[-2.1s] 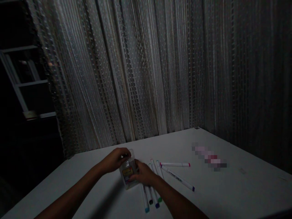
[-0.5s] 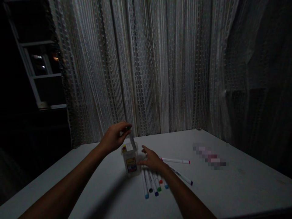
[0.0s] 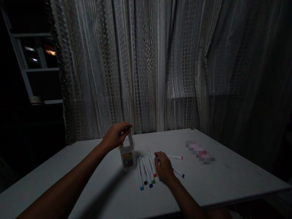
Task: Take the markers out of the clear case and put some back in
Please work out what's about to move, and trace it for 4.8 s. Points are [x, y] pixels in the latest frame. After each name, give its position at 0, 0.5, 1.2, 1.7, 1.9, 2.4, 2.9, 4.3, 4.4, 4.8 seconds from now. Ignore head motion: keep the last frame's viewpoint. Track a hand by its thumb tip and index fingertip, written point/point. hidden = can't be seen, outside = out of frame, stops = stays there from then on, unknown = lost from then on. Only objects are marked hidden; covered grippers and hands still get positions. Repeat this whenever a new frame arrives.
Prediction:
white marker with teal-green caps: [130, 138] [141, 140] [149, 160] [151, 162] [152, 163] [155, 164] stops
white marker with purple caps: [177, 172] [177, 172] [177, 172] [177, 172] [174, 171] [167, 168] [160, 166] [159, 164] [159, 163] [163, 171]
left hand: [130, 130]/[132, 128] [140, 129]/[141, 126] [145, 172]/[150, 172] [149, 188]/[150, 177] [148, 191]/[148, 178] [139, 190]/[142, 177] [149, 184]/[149, 171] [150, 189]/[153, 175] [150, 184]/[152, 171] [150, 174]/[152, 165]
right hand: [157, 158]/[153, 156] [157, 156]/[154, 154] [155, 171]/[150, 164] [159, 167]/[154, 164] [160, 166]/[156, 163] [173, 165]/[170, 162] [164, 170]/[162, 165] [163, 173]/[160, 166] [162, 168]/[159, 163] [150, 154]/[149, 155]

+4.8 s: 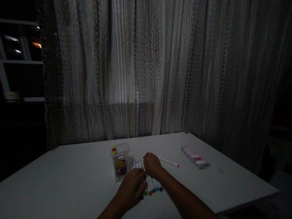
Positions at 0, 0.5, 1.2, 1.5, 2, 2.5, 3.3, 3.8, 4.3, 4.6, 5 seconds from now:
white marker with light blue caps: [154, 181] [154, 181] [154, 181] [154, 181] [154, 181] [152, 177] [154, 179] [152, 170] [146, 157] [132, 134] [114, 144]
left hand: [145, 183]/[147, 173] [141, 177]/[147, 172] [140, 180]/[146, 177] [141, 181]/[146, 179] [145, 173]/[149, 171] [142, 176]/[146, 172] [142, 178]/[148, 172] [142, 175]/[148, 171] [109, 141]/[111, 139] [110, 146]/[115, 144] [111, 146]/[117, 144]
right hand: [145, 160]/[144, 160] [144, 159]/[145, 161] [145, 162]/[146, 162] [145, 164]/[144, 162] [144, 158]/[144, 158] [149, 161]/[150, 159] [148, 164]/[149, 160] [146, 158]/[148, 159] [149, 144]/[148, 143] [141, 127]/[146, 120] [116, 143]/[114, 142]

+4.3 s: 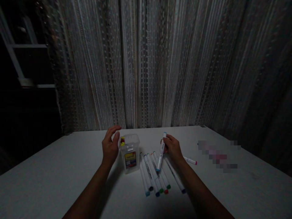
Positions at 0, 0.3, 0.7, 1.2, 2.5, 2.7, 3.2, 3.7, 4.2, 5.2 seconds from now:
white marker with light blue caps: [162, 153] [147, 126] [123, 136] [125, 139] hidden hidden [128, 146] stops
left hand: [118, 132]/[121, 129] [120, 137]/[126, 135] stops
right hand: [163, 137]/[162, 137] [158, 117]/[163, 109] [126, 135]/[124, 132] [129, 139]/[126, 136] [131, 144]/[132, 145] [129, 142]/[129, 144] [132, 143]/[126, 142] [131, 146]/[127, 147] [133, 142]/[128, 141] [129, 144]/[132, 146]

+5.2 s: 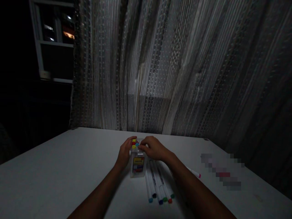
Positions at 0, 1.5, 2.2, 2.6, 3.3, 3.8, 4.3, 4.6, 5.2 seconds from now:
white marker with purple caps: hidden hidden hidden hidden [178, 178] [178, 178] [178, 178] [175, 179] [171, 180]
white marker with pink caps: [193, 172] [193, 172] [193, 172] [193, 172] [193, 172] [175, 159] [174, 166] [175, 168] [177, 171]
right hand: [138, 147]/[140, 149] [140, 148]/[135, 147] [139, 152]/[134, 150] [146, 136]/[144, 134] [170, 156]/[172, 156] [172, 162]/[171, 159] [168, 158]/[168, 158] [166, 165]/[166, 162] [169, 155]/[170, 155]

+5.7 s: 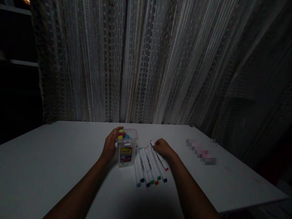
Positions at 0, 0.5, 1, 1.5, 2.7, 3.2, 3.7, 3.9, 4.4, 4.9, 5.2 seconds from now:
white marker with purple caps: [159, 164] [159, 164] [159, 164] [159, 164] [162, 170] [162, 170] [159, 158] [158, 156] [158, 155] [158, 151] [159, 148]
white marker with pink caps: [159, 156] [159, 155] [160, 157] [161, 156] [163, 162] stops
right hand: [155, 148]/[155, 149] [156, 145]/[154, 146] [155, 148]/[155, 145] [157, 149]/[155, 143] [154, 149]/[155, 147] [155, 150]/[156, 147] [156, 140]/[156, 142] stops

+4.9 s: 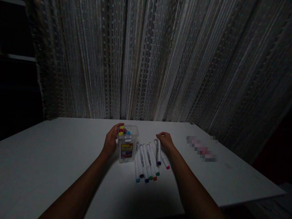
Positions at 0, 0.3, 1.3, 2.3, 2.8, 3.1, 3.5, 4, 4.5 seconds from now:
white marker with purple caps: [159, 147] [159, 145] [132, 129] [130, 134] [130, 134] [130, 135] [132, 134] stops
left hand: [118, 127]/[124, 125] [118, 127]/[124, 125] [117, 126]/[124, 124] [118, 127]/[125, 125] [118, 127]/[124, 125] [118, 127]/[124, 125] [121, 129]/[126, 125] [130, 136]/[131, 131] [130, 136]/[130, 131]

